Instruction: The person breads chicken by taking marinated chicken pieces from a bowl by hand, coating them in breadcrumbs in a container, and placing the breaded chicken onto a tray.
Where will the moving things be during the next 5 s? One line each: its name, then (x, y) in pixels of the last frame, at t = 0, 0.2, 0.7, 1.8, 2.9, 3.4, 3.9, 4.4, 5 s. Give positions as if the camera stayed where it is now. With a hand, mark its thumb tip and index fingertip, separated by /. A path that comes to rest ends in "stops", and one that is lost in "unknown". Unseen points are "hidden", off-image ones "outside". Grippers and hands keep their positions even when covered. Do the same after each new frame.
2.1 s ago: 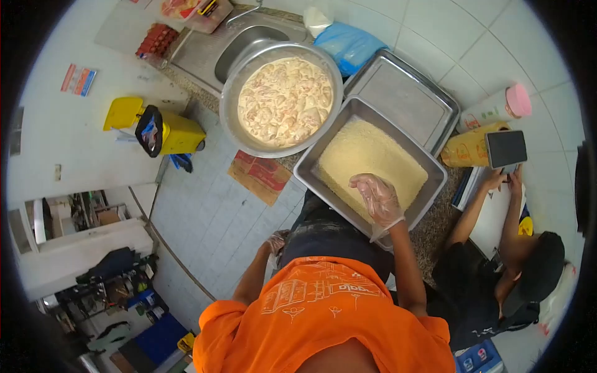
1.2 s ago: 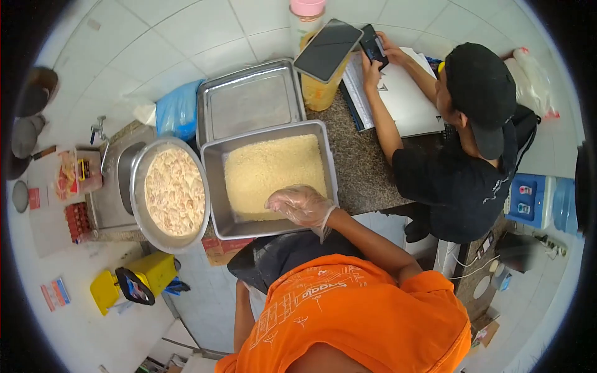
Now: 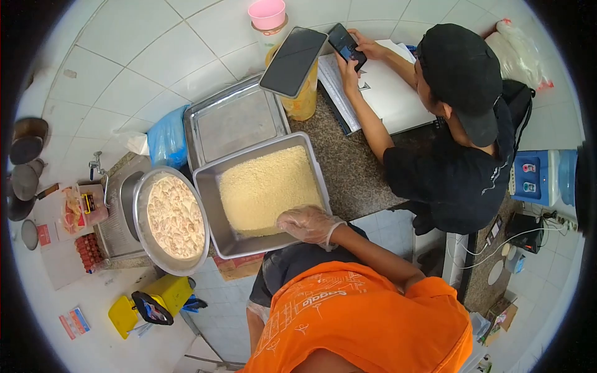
right hand: (285, 225)/(284, 224) (287, 224)/(285, 223) (282, 231)/(282, 230) (258, 262)/(258, 261) (201, 254)/(203, 251) (183, 211)/(186, 200) (190, 213)/(193, 205) (187, 211)/(191, 206) (192, 221)/(194, 208)

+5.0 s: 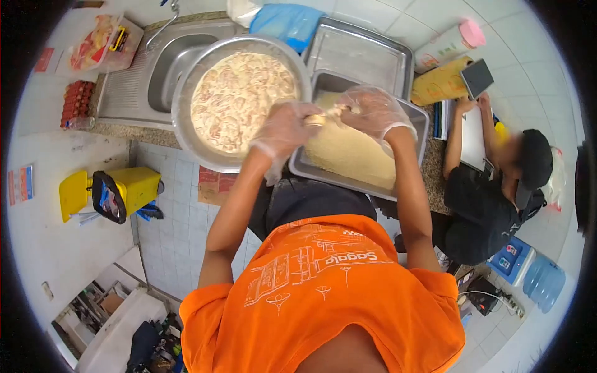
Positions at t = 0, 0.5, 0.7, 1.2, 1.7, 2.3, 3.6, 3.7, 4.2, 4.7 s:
chicken piece: (314, 119) (356, 126) (356, 126) (359, 120) (362, 114) hidden (345, 136) (349, 138) (370, 93) (328, 33)
chicken piece: (338, 114) (375, 123) (375, 123) (373, 123) (370, 123) hidden (374, 141) (380, 143) (393, 102) (346, 36)
left hand: (320, 126)/(318, 112) (359, 159)/(342, 150) (368, 128)/(345, 120) (357, 142)/(354, 118) (356, 134)/(364, 117) (363, 133)/(352, 123) (341, 142)/(340, 128) (345, 143)/(347, 126) (371, 96)/(374, 79) (334, 23)/(342, 15)
right hand: (344, 112)/(342, 102) (369, 156)/(373, 151) (386, 133)/(394, 129) (366, 131)/(373, 116) (380, 138)/(380, 123) (380, 134)/(382, 131) (380, 147)/(387, 136) (390, 149)/(395, 136) (409, 108)/(409, 91) (357, 29)/(354, 20)

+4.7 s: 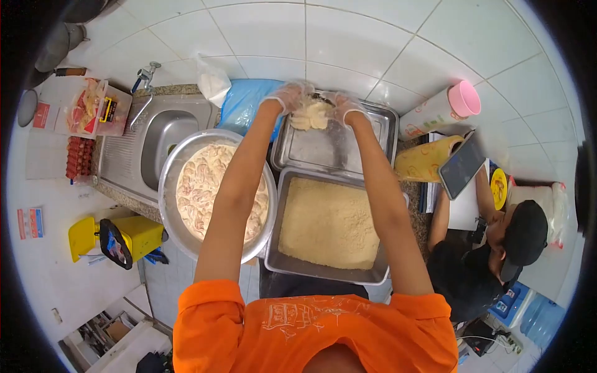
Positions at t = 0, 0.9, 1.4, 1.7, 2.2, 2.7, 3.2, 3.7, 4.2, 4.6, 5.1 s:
chicken piece: hidden hidden (217, 212) (286, 234) (331, 207) (331, 207) (335, 208) (339, 209) (321, 208) hidden hidden
chicken piece: hidden hidden (225, 219) (317, 261) (360, 233) (360, 233) (354, 226) (350, 220) (353, 221) hidden hidden
left hand: (304, 103)/(312, 90) (228, 209)/(224, 206) (208, 229)/(204, 212) (275, 243)/(276, 227) (322, 198)/(331, 182) (337, 222)/(325, 214) (332, 232)/(331, 206) (331, 218)/(340, 201) (325, 251)/(324, 245) (331, 220)/(333, 206) (330, 237)/(331, 216)
right hand: (328, 110)/(325, 96) (237, 201)/(236, 194) (233, 223)/(231, 202) (330, 264)/(333, 251) (366, 212)/(371, 199) (355, 233)/(360, 224) (341, 218)/(352, 197) (350, 233)/(352, 214) (349, 251)/(354, 244) (343, 219)/(354, 208) (342, 227)/(350, 207)

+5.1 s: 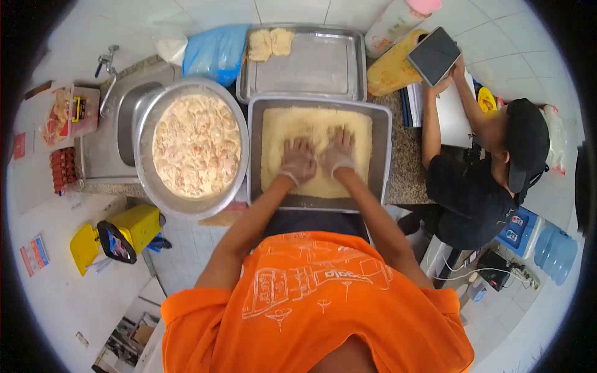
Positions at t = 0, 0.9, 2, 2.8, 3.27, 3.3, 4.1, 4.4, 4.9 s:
chicken piece: hidden (307, 160) (296, 45) stops
chicken piece: hidden (344, 165) (315, 42) stops
chicken piece: hidden hidden hidden hidden (183, 146) (181, 146) (301, 143) (301, 143) (295, 142)
chicken piece: hidden hidden hidden hidden (187, 124) (184, 125) (328, 143) (322, 144) hidden
left hand: (313, 162)/(311, 141) (301, 175)/(301, 155) (282, 29)/(285, 14) (181, 172)/(167, 161) (175, 151)/(172, 151) (174, 152)/(171, 152) (295, 136)/(287, 131) (308, 179)/(298, 168) (307, 167)/(303, 143)
right hand: (324, 150)/(329, 128) (354, 181)/(359, 158) (333, 34)/(335, 26) (192, 136)/(188, 129) (175, 131)/(176, 122) (173, 131)/(175, 121) (335, 140)/(344, 128) (335, 169)/(344, 176) (320, 153)/(324, 131)

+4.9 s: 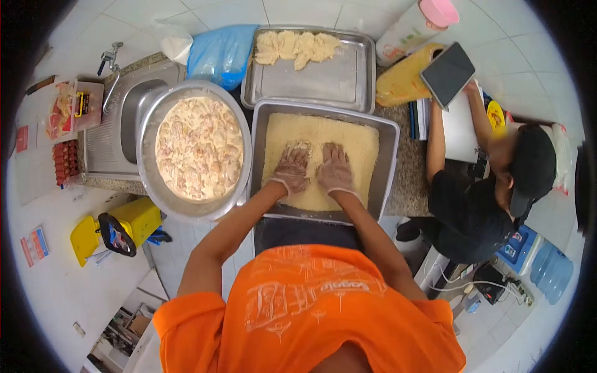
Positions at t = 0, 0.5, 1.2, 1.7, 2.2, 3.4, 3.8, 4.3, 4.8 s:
chicken piece: (298, 149) hidden hidden hidden (296, 169) (336, 53) stops
chicken piece: hidden hidden hidden (330, 145) (342, 168) (357, 54) stops
chicken piece: hidden hidden hidden hidden hidden hidden hidden (169, 179) (303, 145)
chicken piece: hidden hidden hidden hidden hidden hidden hidden (196, 126) (322, 142)
left hand: (310, 176)/(306, 152) (299, 161)/(299, 149) (312, 161)/(304, 155) (305, 164)/(297, 140) (297, 185)/(290, 166) (263, 107)/(264, 86) (193, 175)/(187, 170) (170, 182)/(168, 174) (293, 146)/(293, 130)
right hand: (323, 164)/(328, 141) (330, 166)/(331, 151) (339, 156)/(351, 155) (329, 153)/(331, 135) (348, 180)/(349, 163) (281, 104)/(278, 98) (196, 127)/(195, 122) (196, 131)/(196, 118) (331, 139)/(327, 128)

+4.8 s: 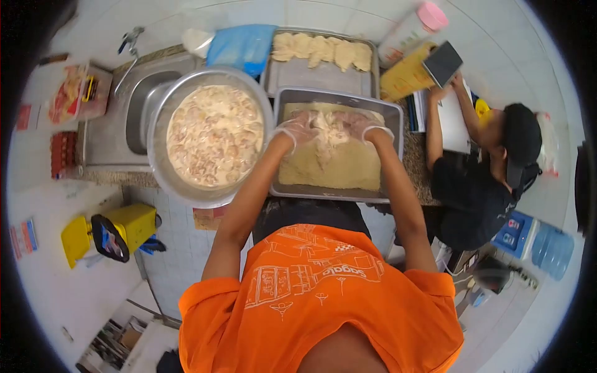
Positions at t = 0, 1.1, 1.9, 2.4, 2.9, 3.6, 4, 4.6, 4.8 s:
chicken piece: (321, 129) (315, 128) (321, 138) hidden hidden (322, 142) (332, 137) (296, 57) (279, 71)
chicken piece: (337, 129) hidden (360, 145) hidden hidden (357, 145) (363, 142) (316, 58) (294, 64)
left hand: (311, 130)/(310, 117) (323, 150)/(321, 131) (313, 169)/(309, 162) (330, 145)/(322, 127) (327, 154)/(320, 136) (317, 147)/(315, 131) (326, 146)/(327, 129) (285, 64)/(296, 46) (273, 63)/(281, 46)
right hand: (346, 125)/(341, 116) (338, 144)/(343, 126) (367, 162)/(372, 150) (345, 139)/(350, 135) (335, 154)/(341, 135) (357, 158)/(370, 140) (365, 153)/(371, 134) (322, 65)/(321, 48) (299, 59)/(300, 47)

